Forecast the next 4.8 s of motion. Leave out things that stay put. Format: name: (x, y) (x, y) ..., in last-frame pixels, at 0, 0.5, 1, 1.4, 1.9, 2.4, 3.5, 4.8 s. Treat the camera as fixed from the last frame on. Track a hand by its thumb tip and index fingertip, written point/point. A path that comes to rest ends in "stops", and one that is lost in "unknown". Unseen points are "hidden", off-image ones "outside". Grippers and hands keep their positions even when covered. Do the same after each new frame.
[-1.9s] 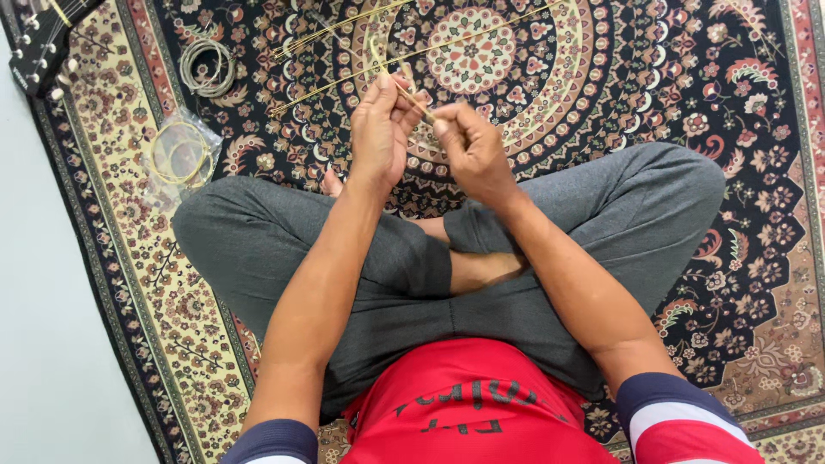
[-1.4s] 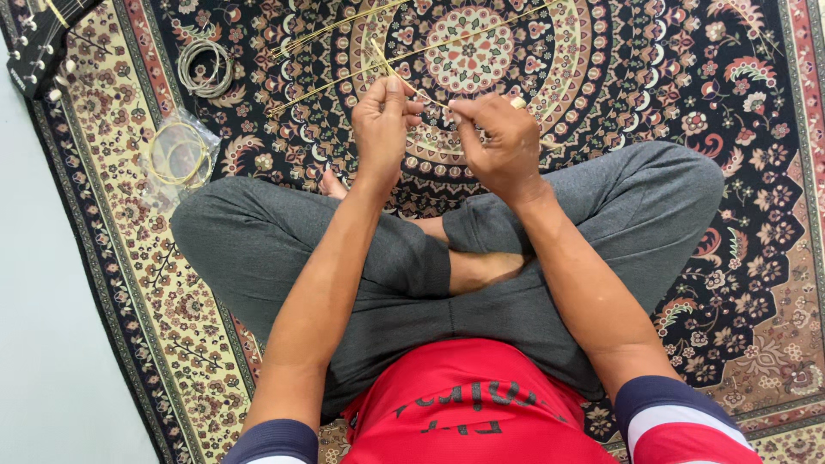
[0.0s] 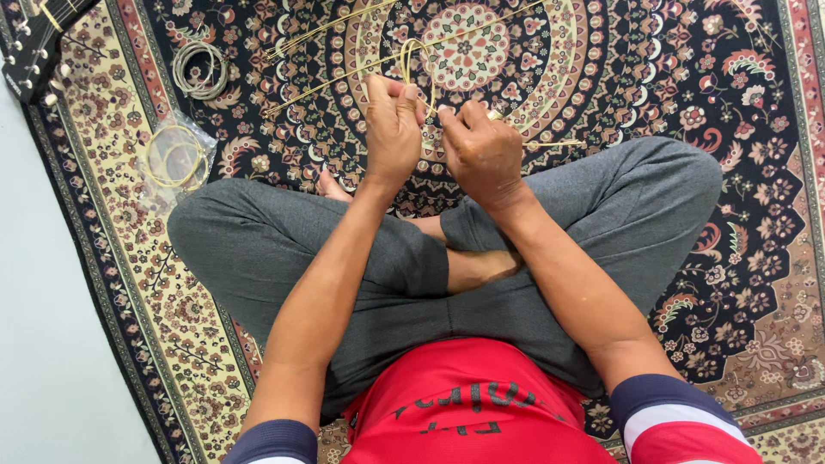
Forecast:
bunch of golden guitar strings: (419, 77) (446, 78) (444, 82) (411, 78) (426, 79) (421, 79) (420, 82) (460, 178)
left hand: (408, 85)/(407, 97) (426, 95)/(423, 96) (421, 90)/(435, 101) (384, 77)/(401, 90) (413, 92)/(428, 102) (413, 90)/(428, 103) (425, 95)/(438, 107) (458, 183)/(456, 196)
right hand: (446, 125)/(444, 114) (447, 111)/(444, 117) (443, 115)/(432, 113) (459, 131)/(457, 117) (463, 115)/(469, 126) (447, 124)/(441, 128) (448, 134)/(437, 140) (449, 137)/(440, 140)

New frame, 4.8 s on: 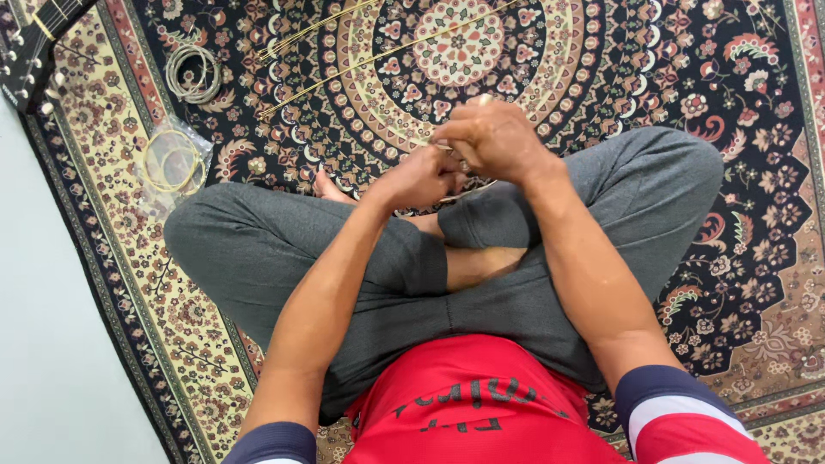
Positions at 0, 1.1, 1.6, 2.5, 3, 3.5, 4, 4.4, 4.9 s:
bunch of golden guitar strings: (456, 174) (452, 152) (445, 136) (432, 114) (434, 119) (428, 120) (406, 112) (379, 92) (420, 82)
left hand: (455, 179)/(453, 192) (425, 123)/(426, 144) (417, 105)/(422, 123) (406, 91)/(413, 110) (415, 95)/(426, 112) (415, 101)/(424, 114) (391, 86)/(402, 96) (357, 72)/(372, 78) (405, 88)/(407, 99)
right hand: (444, 133)/(435, 136) (611, 21)/(603, 17) (518, 50)/(508, 58) (457, 100)/(446, 107) (433, 114)/(423, 119) (420, 132)/(423, 138) (424, 142)/(416, 141) (414, 162)/(417, 168) (449, 122)/(446, 134)

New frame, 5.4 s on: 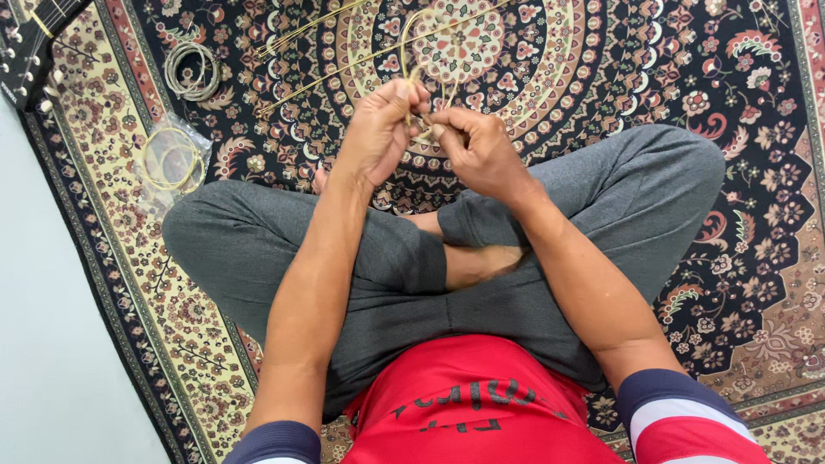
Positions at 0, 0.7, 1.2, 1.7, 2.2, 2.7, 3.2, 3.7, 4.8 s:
bunch of golden guitar strings: (428, 80) (435, 78) (448, 100) (463, 154) (448, 131) (412, 100) (409, 103) (406, 107) (428, 124)
left hand: (415, 92)/(415, 102) (419, 92)/(420, 108) (427, 108)/(427, 125) (445, 152)/(450, 165) (426, 130)/(439, 123) (371, 72)/(376, 77) (359, 75)/(364, 76) (354, 67)/(360, 78) (420, 100)/(427, 121)
right hand: (436, 127)/(436, 140) (427, 132)/(429, 116) (471, 93)/(467, 99) (460, 120)/(455, 104) (526, 54)/(521, 67) (622, 43)/(639, 13) (570, 52)/(621, 31) (460, 122)/(454, 128) (439, 124)/(430, 124)

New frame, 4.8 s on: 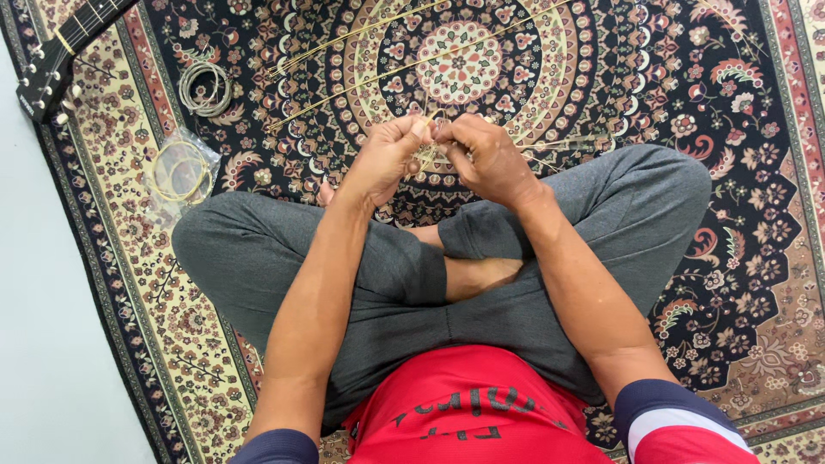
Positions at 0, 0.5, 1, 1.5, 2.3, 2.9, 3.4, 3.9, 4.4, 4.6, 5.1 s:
bunch of golden guitar strings: (433, 142) (433, 149) (432, 136) (434, 144) (427, 148) (416, 138) (411, 130) (403, 127) (410, 129) (406, 125) (402, 121)
left hand: (426, 120)/(432, 139) (428, 128)/(428, 148) (419, 133)/(419, 146) (431, 139)/(437, 153) (429, 137)/(430, 157) (414, 140)/(416, 138) (393, 126)/(389, 131) (378, 115)/(369, 119) (395, 118)/(393, 117) (387, 115)/(379, 121) (374, 107)/(361, 115)
right hand: (443, 142)/(435, 142) (439, 145)/(435, 149) (471, 129)/(471, 137) (469, 126)/(464, 131) (461, 131)/(454, 135) (485, 108)/(525, 63) (416, 148)/(410, 145) (431, 136)/(430, 151) (418, 152)/(424, 138) (426, 140)/(418, 144) (441, 127)/(434, 134)

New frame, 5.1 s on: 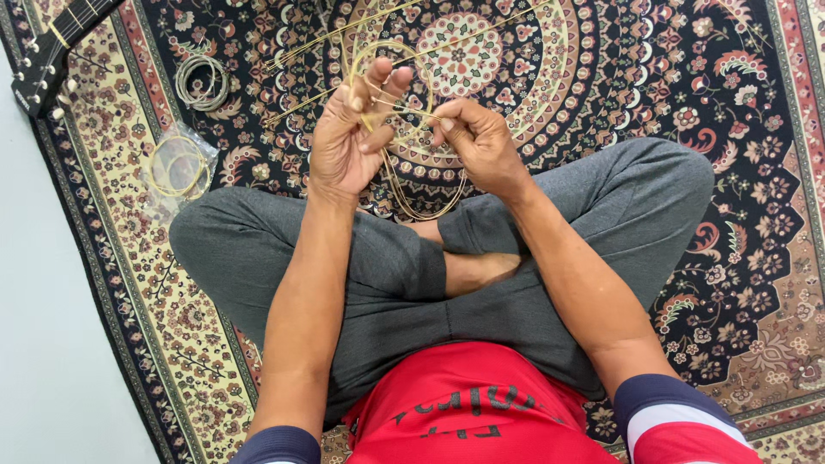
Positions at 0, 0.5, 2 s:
left hand: (371, 99)/(358, 108) (350, 91)/(341, 99) (366, 77)/(375, 82)
right hand: (440, 120)/(432, 127) (465, 109)/(450, 110) (433, 135)/(427, 136)

